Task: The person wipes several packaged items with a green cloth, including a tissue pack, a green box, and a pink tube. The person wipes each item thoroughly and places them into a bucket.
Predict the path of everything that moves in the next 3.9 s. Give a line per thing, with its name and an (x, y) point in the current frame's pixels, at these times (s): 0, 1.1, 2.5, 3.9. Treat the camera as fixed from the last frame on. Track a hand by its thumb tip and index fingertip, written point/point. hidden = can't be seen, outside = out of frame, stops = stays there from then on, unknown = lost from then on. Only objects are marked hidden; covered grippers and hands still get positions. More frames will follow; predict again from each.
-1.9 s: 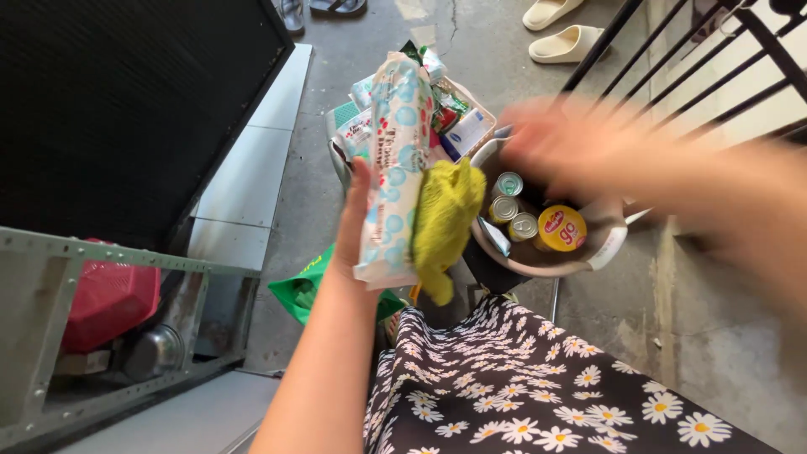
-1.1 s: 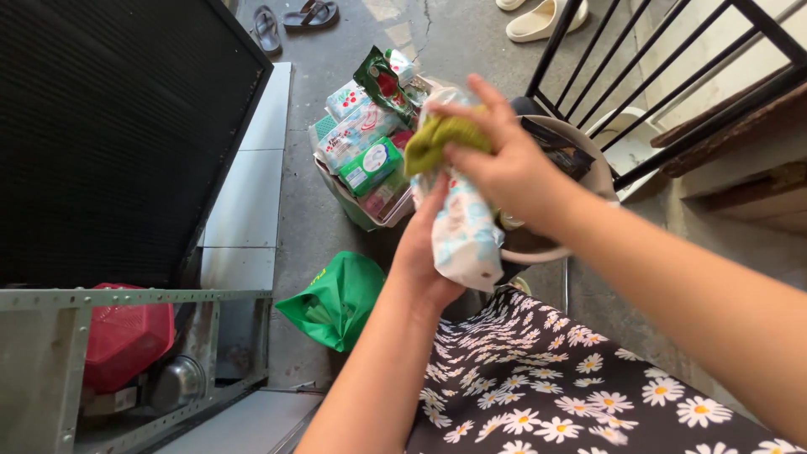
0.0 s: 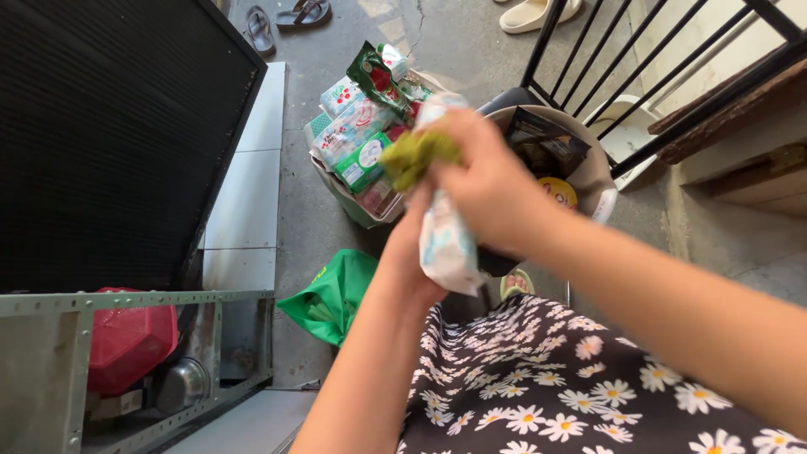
white and blue cherry-print pack: (444, 208) (458, 217) (430, 161) (473, 257)
yellow-green cloth: (416, 158) (445, 140) (407, 191) (423, 183)
left hand: (422, 180)/(453, 178) (414, 163)/(473, 154) (407, 183)/(449, 167) (458, 227)/(468, 204)
right hand: (440, 167)/(428, 133) (448, 170)/(446, 126) (424, 215)/(414, 168) (434, 181)/(444, 157)

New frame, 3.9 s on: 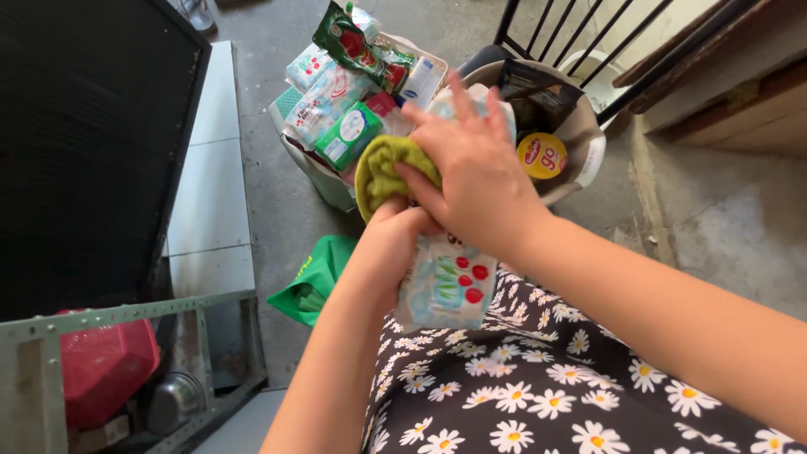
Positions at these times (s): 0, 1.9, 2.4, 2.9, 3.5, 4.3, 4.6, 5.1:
white and blue cherry-print pack: (454, 246) (436, 202) (433, 214) (450, 199) (449, 211) (462, 244) (442, 263) (449, 168)
yellow-green cloth: (393, 174) hidden hidden hidden (535, 243) (455, 143) (419, 177) (408, 200)
left hand: (435, 216)/(446, 189) (430, 175)/(450, 177) (427, 182)/(449, 191) (445, 165)/(469, 169) (428, 180)/(455, 171) (422, 190)/(464, 184) (407, 194)/(446, 180) (427, 181)/(458, 161)

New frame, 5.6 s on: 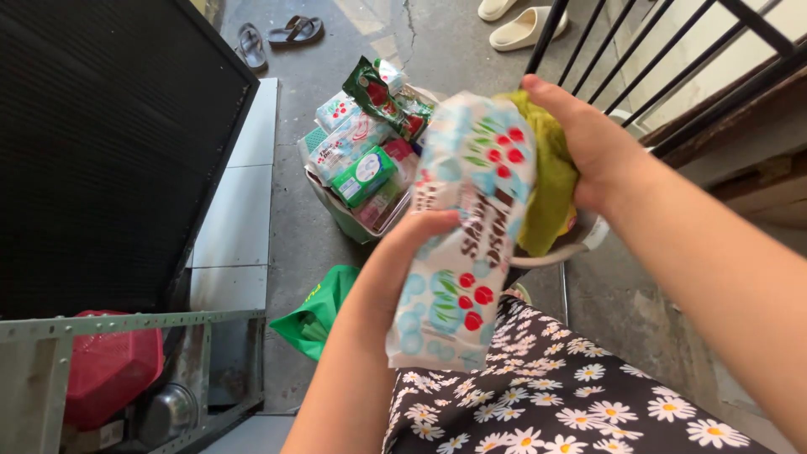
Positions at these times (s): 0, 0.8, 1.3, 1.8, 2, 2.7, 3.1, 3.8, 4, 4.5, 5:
white and blue cherry-print pack: (464, 230) (527, 186) (439, 304) (420, 253) (413, 245) (411, 196) (392, 197) (460, 194) (464, 181) (483, 172) (513, 163)
yellow-green cloth: (546, 170) (565, 172) (428, 166) (488, 164) (491, 180) (535, 183) (532, 223) (542, 225) (544, 209) (561, 207) (566, 187)
left hand: (469, 213)/(473, 184) (528, 218)/(493, 163) (402, 157)/(433, 136) (425, 206)/(449, 210) (386, 203)/(420, 217) (363, 207)/(351, 199) (333, 200)/(329, 195) (414, 213)/(392, 204) (414, 203)/(384, 196) (425, 197)/(398, 187) (408, 219)/(392, 209)
right hand: (528, 78)/(491, 112) (559, 97)/(550, 99) (419, 219)/(402, 176) (433, 131)/(425, 145) (431, 147)/(435, 146) (528, 144)/(545, 149) (518, 203)/(519, 188) (516, 207)/(514, 194) (523, 191)/(524, 175) (545, 185)/(548, 169) (551, 182)/(558, 163)

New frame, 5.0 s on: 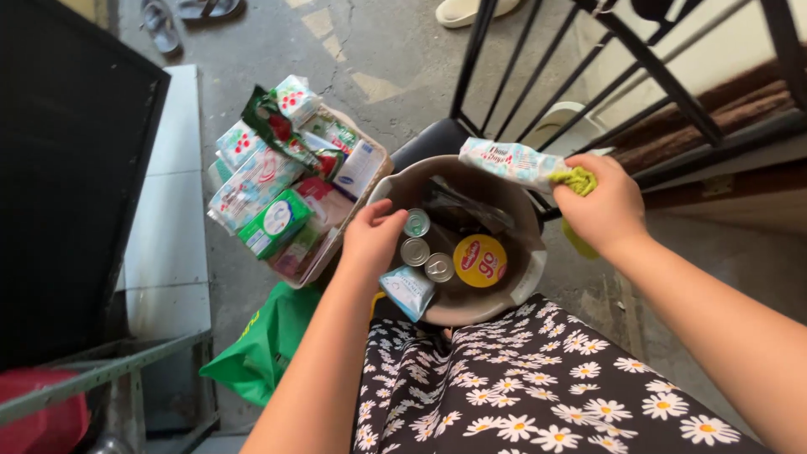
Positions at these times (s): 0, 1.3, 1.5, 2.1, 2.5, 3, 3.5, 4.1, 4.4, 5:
white and blue cherry-print pack: (520, 164) (722, 185) stops
yellow-green cloth: (576, 189) (594, 196) (539, 173) (441, 222) (458, 210) (490, 185) (495, 210) (408, 195) (472, 148) (396, 269)
green box-shaped pack: (274, 223) (274, 223) (274, 223) (274, 223) (274, 223) (430, 134) (404, 153) (435, 246) (482, 301) (443, 353)
left hand: (404, 214)/(388, 200) (415, 229)/(409, 201) (428, 204)/(431, 191) (389, 201)/(386, 187) (395, 186)/(388, 150) (414, 180)/(404, 118) (414, 177)/(371, 163) (397, 210)/(397, 189) (450, 287)/(447, 249) (378, 296)/(446, 273)
right hand: (561, 183)/(571, 162) (612, 150)/(610, 143) (584, 121)/(561, 111) (454, 255)/(465, 213) (446, 217)/(457, 201) (475, 206)/(484, 182) (480, 200)/(497, 188) (431, 244)/(416, 176) (465, 176)/(451, 118) (393, 319)/(357, 263)

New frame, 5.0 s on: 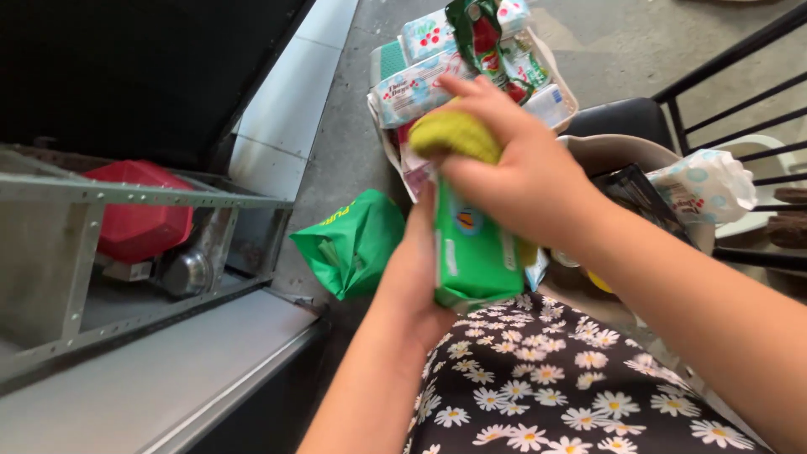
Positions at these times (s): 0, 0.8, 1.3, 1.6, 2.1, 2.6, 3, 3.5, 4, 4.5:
yellow-green cloth: (454, 136) (430, 151) (530, 146) (505, 182) (505, 93) (523, 194) (438, 167) (464, 151) (548, 113) (577, 105)
green box-shaped pack: (477, 240) (394, 244) hidden (408, 299) hidden hidden hidden hidden hidden hidden
left hand: (425, 184)/(478, 177) (392, 173)/(433, 167) (411, 175)/(455, 172) (408, 174)/(424, 173) (485, 242)/(469, 189) (501, 228)/(460, 155) (488, 212)/(454, 169) (500, 223)/(455, 163) (502, 174)/(430, 125) (512, 200)/(491, 128)
right hand: (446, 184)/(421, 133) (439, 185)/(422, 133) (402, 89)/(407, 103) (395, 99)/(396, 116) (473, 33)/(467, 46) (480, 135)/(460, 127) (453, 192)/(435, 143) (489, 187)/(466, 126) (544, 50)/(530, 58) (515, 13)/(470, 46)

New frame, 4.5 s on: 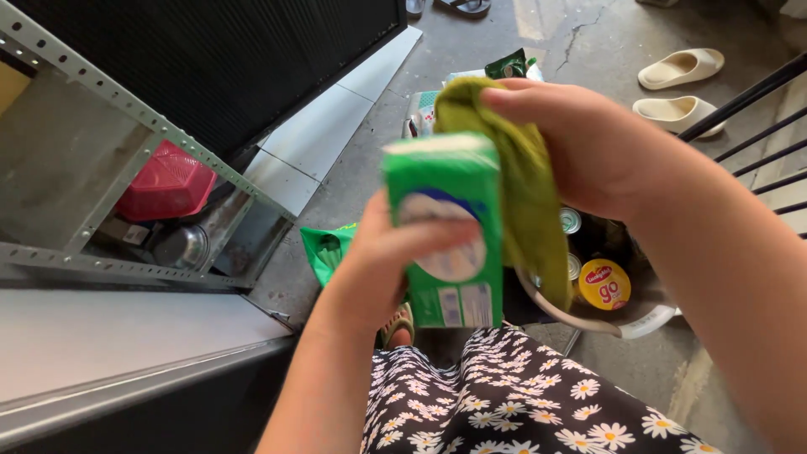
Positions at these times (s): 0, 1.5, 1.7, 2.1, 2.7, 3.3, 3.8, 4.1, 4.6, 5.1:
yellow-green cloth: (523, 177) (294, 128) (350, 101) (282, 114) (385, 77) (361, 134) (444, 170) (439, 175) (420, 156) (398, 146)
green box-shaped pack: (444, 231) (320, 202) (365, 219) (354, 105) (391, 224) (375, 247) (360, 128) (341, 153) (389, 158) (372, 152)
left hand: (458, 225)/(461, 176) (301, 111)/(355, 121) (346, 140)/(394, 149) (322, 126)/(360, 129) (367, 126)/(417, 144) (394, 200)/(400, 182) (383, 166)/(340, 102) (354, 191)/(332, 120) (382, 166)/(382, 124) (369, 160)/(368, 106)
right hand: (492, 99)/(461, 115) (319, 163)/(295, 104) (340, 145)/(326, 94) (293, 163)/(275, 102) (380, 102)/(392, 80) (367, 155)/(349, 134) (447, 147)/(435, 140) (438, 166)/(430, 155) (411, 131)/(398, 131) (394, 103)/(380, 100)

